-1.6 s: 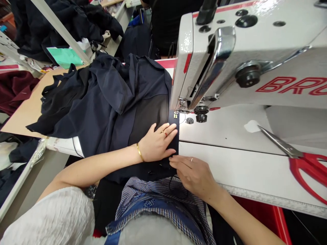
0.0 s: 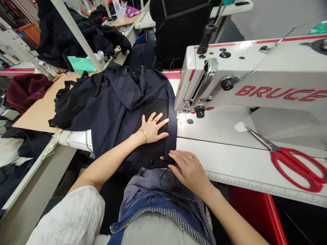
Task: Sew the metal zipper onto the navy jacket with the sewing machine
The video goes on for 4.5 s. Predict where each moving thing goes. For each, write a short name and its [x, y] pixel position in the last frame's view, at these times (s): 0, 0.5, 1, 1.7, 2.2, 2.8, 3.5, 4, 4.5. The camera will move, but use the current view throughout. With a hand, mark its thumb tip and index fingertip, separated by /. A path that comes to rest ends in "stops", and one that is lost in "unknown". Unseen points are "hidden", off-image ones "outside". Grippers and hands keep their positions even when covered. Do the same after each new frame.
navy jacket: [123, 109] [126, 107] [125, 107] [128, 105] [131, 103] [131, 104] [129, 106] [130, 106] [132, 102]
metal zipper: [161, 159] [166, 152] [158, 139] [170, 107] [163, 115] stops
left hand: [166, 135]/[167, 121] [169, 157]/[169, 154] [164, 133]/[164, 137] [172, 127]/[175, 122] [176, 117]/[176, 116] [176, 116]/[176, 117] [171, 157]/[174, 153] [171, 159]/[173, 155] [178, 133]/[179, 127]
right hand: [172, 164]/[168, 156] [175, 154]/[171, 152] [175, 157]/[170, 156] [173, 140]/[173, 136] [178, 129]/[177, 122] [179, 127]/[178, 121] [182, 149]/[175, 145] stops

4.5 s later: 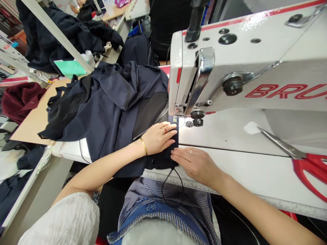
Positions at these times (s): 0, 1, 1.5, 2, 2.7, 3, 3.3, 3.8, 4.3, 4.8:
navy jacket: [118, 109] [119, 107] [124, 104] [119, 106] [116, 103] [117, 100] stops
left hand: [174, 141]/[176, 133] [181, 172]/[178, 161] [145, 133]/[139, 132] [172, 151]/[166, 147] [168, 142]/[167, 137] [170, 144]/[173, 130] [171, 140]/[173, 125] [171, 141]/[173, 131] [171, 137]/[175, 132] [171, 135]/[176, 130]
right hand: [180, 159]/[171, 158] [177, 139]/[172, 141] [180, 139]/[170, 138] [180, 143]/[171, 142] [177, 145]/[173, 142] [178, 142]/[173, 140] [178, 137]/[175, 135] [182, 135]/[177, 138] [184, 135]/[178, 137] [185, 135]/[178, 136]

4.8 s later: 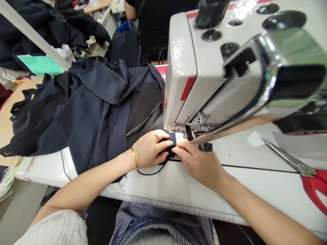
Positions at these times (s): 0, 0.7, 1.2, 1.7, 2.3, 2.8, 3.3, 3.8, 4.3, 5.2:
navy jacket: [100, 109] [93, 105] [87, 109] [87, 107] [80, 111] [66, 134] [83, 130] [88, 131] [76, 128] [81, 127]
metal zipper: [147, 120] [147, 120] [147, 120] [147, 120] [147, 120] [147, 120] [147, 120] [140, 181] [146, 171] [150, 171]
white tailor's chalk: [255, 140] [255, 140] [255, 140] [255, 140] [255, 140] [255, 140] [255, 140] [255, 140] [255, 140] [226, 138]
left hand: [167, 151]/[172, 144] [168, 143]/[168, 141] [166, 137]/[168, 134] [166, 136]/[167, 134] [159, 141]/[153, 120] [67, 188]/[81, 184] [63, 155]/[74, 149] [118, 190]/[124, 186] [121, 190]/[136, 186] [128, 201]/[139, 184]
right hand: [183, 151]/[175, 152] [182, 146]/[170, 141] [184, 145]/[172, 136] [187, 133]/[179, 138] [186, 136]/[181, 141] [139, 141]/[127, 138] [141, 185]/[145, 174] [143, 187]/[136, 185] [166, 187]/[156, 177] [217, 146]/[222, 135]

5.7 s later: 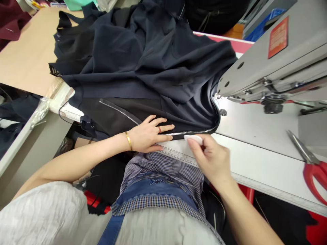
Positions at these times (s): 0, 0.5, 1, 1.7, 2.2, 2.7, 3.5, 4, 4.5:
navy jacket: [143, 71] [145, 70] [141, 69] [141, 69] [137, 73] [116, 62] [121, 65] [118, 60] [123, 61]
metal zipper: [179, 133] [171, 134] [169, 134] [171, 134] [175, 136] [171, 133] [165, 130] [178, 130] [180, 130]
white tailor's chalk: [193, 140] [179, 137] [178, 138] [179, 142] [272, 138] [270, 137] [270, 137] [270, 137] [264, 138]
left hand: [162, 149]/[171, 139] [162, 148]/[170, 139] [162, 148]/[170, 139] [162, 148]/[171, 139] [157, 138]/[165, 138] [23, 105]/[44, 106] [155, 126]/[160, 125] [159, 145]/[169, 137] [164, 145]/[173, 136]
right hand: [191, 140]/[192, 140] [177, 140]/[179, 129] [177, 139]/[176, 132] [180, 142]/[178, 136] [265, 137]/[274, 124] [170, 99]/[164, 96] [187, 132]/[179, 130] [247, 136]/[257, 128] [258, 137]/[267, 140]

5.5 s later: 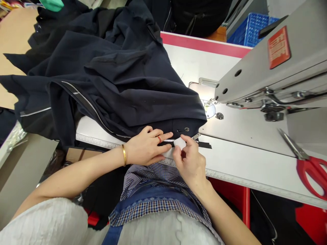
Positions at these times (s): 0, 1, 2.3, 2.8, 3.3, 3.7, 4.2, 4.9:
navy jacket: [115, 78] [115, 78] [109, 74] [86, 75] [12, 95] [69, 106] [75, 101] [84, 101]
metal zipper: [123, 137] [122, 136] [92, 114] [163, 121] [7, 168] [82, 192] [103, 174] [120, 167]
white tailor's chalk: [180, 143] [178, 143] [262, 143] stops
left hand: [164, 157]/[168, 147] [164, 157]/[168, 147] [197, 139]/[194, 138] [154, 125]/[152, 126] [31, 188]/[42, 191] [69, 200]/[82, 188] [89, 181]/[98, 178] [112, 183]/[107, 190]
right hand: [179, 147]/[180, 135] [179, 147]/[179, 136] [236, 147]/[239, 133] [187, 114]/[172, 111] unknown

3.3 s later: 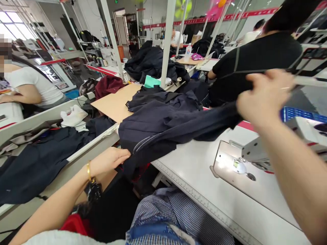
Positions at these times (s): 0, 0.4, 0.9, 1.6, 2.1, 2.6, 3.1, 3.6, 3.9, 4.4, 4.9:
navy jacket: [163, 122] [166, 129] [167, 128] [169, 129] [170, 128] [170, 127] [170, 128] [170, 128] [169, 129] [168, 126] [168, 126]
metal zipper: [144, 142] [147, 172] [161, 168] [173, 167] [172, 171] [169, 181] [176, 170] [166, 189] [168, 179] stops
left hand: [130, 156]/[126, 162] [144, 171]/[144, 172] [153, 168]/[153, 171] [166, 174]/[159, 180] [161, 181]/[157, 184] [157, 180]/[152, 183] [163, 173]/[158, 180] [160, 184]/[157, 188] [159, 177]/[158, 181] [164, 180]/[168, 179] [160, 177]/[157, 186]
right hand: [233, 84]/[213, 95] [148, 183]/[154, 173] [169, 170]/[163, 168] [169, 180]/[166, 180] [169, 185]/[167, 179] [180, 181]/[179, 180] [173, 188]/[171, 188] [171, 189]/[179, 193] [177, 182]/[178, 178] [178, 179]/[174, 180] [180, 182]/[177, 179]

